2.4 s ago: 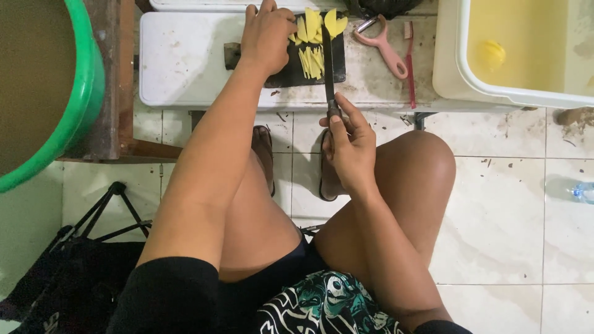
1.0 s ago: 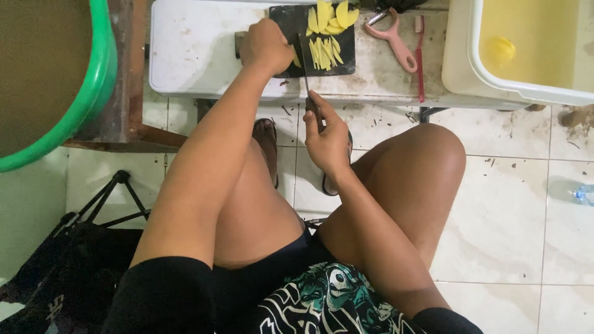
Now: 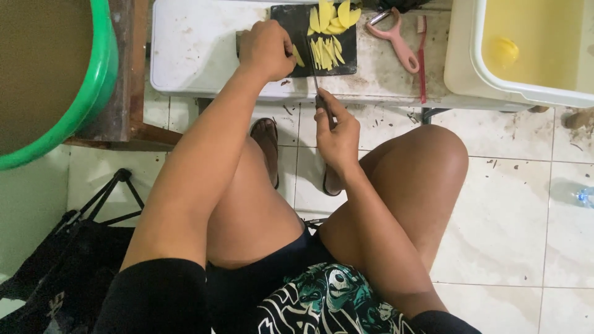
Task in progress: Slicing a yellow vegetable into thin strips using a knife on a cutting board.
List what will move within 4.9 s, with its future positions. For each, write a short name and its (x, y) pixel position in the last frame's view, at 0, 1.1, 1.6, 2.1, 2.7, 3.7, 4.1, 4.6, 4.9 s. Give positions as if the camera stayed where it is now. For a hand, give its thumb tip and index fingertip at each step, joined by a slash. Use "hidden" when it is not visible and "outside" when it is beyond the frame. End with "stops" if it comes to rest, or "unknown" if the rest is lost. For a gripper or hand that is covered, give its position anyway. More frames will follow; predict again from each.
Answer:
kitchen knife with dark handle: (316, 83) (309, 88) (306, 90) (304, 87) (304, 85) (304, 91) (304, 91) (305, 88) (312, 93)
right hand: (322, 114)/(319, 92) (317, 118)/(314, 97) (314, 119)/(311, 97) (312, 120)/(310, 99) (311, 115)/(309, 94) (312, 122)/(310, 101) (311, 122)/(309, 101) (311, 119)/(310, 98) (318, 124)/(316, 104)

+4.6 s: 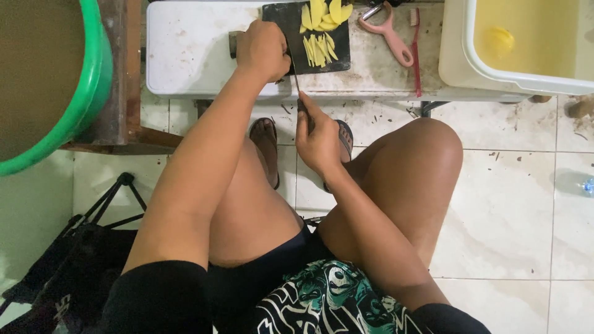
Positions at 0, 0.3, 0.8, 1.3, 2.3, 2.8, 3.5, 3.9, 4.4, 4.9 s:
kitchen knife with dark handle: (298, 86) (305, 91) (296, 91) (295, 92) (319, 86) (348, 70) (342, 70) (339, 73) (322, 75) (297, 81)
yellow vegetable slice: hidden hidden hidden hidden hidden hidden hidden (311, 11) (290, 43) (288, 46)
left hand: (272, 58)/(273, 63) (274, 58)/(279, 62) (264, 53)/(270, 56) (264, 53)/(269, 56) (314, 62)/(307, 62) (291, 36)/(296, 19) (296, 26)/(298, 25) (298, 22)/(299, 24) (280, 39)/(285, 36) (272, 47)/(277, 47)
right hand: (305, 117)/(304, 96) (313, 121)/(310, 102) (303, 122)/(302, 101) (303, 123)/(300, 102) (319, 122)/(318, 97) (349, 108)/(353, 83) (343, 108)/(347, 83) (340, 109)/(344, 83) (326, 109)/(329, 85) (301, 115)/(303, 91)

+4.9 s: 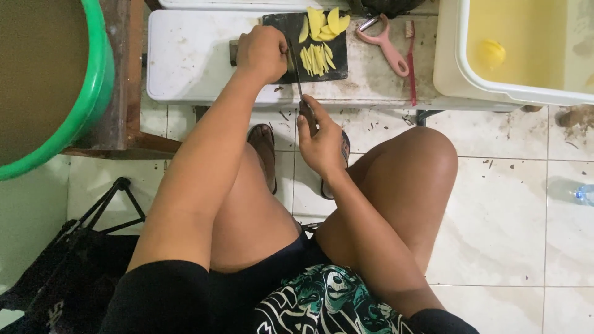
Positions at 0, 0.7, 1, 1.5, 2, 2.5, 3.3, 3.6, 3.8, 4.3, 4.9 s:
left hand: (276, 56)/(281, 56) (276, 60)/(276, 61) (274, 58)/(277, 61) (276, 59)/(281, 61) (276, 58)/(276, 62) stops
right hand: (304, 122)/(306, 98) (302, 122)/(302, 98) (301, 121)/(302, 98) (306, 130)/(307, 110) (304, 126)/(306, 104) (301, 126)/(302, 103) (308, 131)/(309, 111) (301, 127)/(302, 105) stops

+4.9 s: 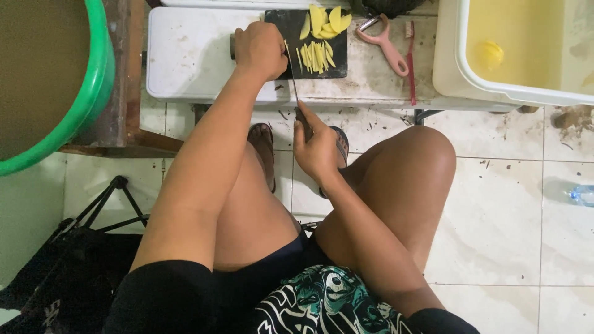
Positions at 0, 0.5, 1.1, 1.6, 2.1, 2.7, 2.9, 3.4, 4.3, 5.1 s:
kitchen knife with dark handle: (296, 95) (298, 95) (299, 96) (318, 88) (349, 94) (349, 92) (322, 91) (305, 92) (303, 93) (300, 90)
yellow vegetable slice: hidden hidden hidden hidden (318, 27) (297, 36) (290, 43) (283, 58) (292, 69) (294, 64)
left hand: (270, 56)/(275, 60) (272, 53)/(276, 56) (268, 46)/(273, 50) (286, 43)/(289, 36) (307, 34)/(314, 9) (292, 39)/(294, 35) (276, 50)/(280, 53) (272, 63)/(268, 64) (276, 66)/(285, 68) (280, 64)/(281, 65)
right hand: (301, 126)/(302, 104) (307, 130)/(306, 109) (304, 127)/(304, 105) (322, 127)/(324, 103) (350, 129)/(355, 100) (350, 124)/(356, 98) (327, 127)/(328, 103) (309, 122)/(310, 100) stops

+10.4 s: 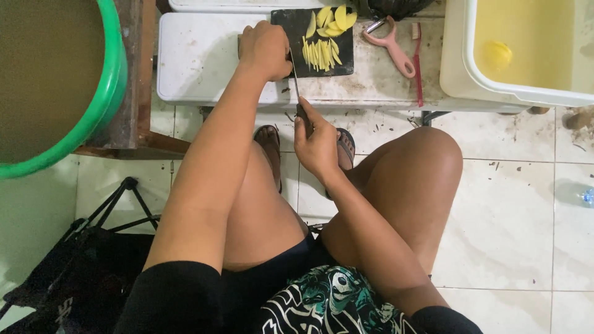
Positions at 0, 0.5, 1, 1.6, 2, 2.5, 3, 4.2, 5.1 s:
kitchen knife with dark handle: (297, 91) (297, 90) (306, 91) (298, 93) (297, 92) (308, 91) (298, 96) (330, 90) (379, 94)
left hand: (276, 63)/(280, 61) (274, 63)/(279, 62) (276, 62)/(279, 63) (277, 65)/(279, 65) (278, 65)/(281, 64) (280, 67)/(282, 71) (264, 56)/(270, 57) (326, 75)/(317, 67) (300, 49)/(319, 27)
right hand: (301, 123)/(302, 101) (301, 122)/(301, 101) (310, 121)/(311, 100) (301, 124)/(303, 104) (301, 122)/(303, 101) (309, 122)/(311, 101) (306, 128)/(303, 104) (331, 123)/(328, 97) (387, 128)/(384, 106)

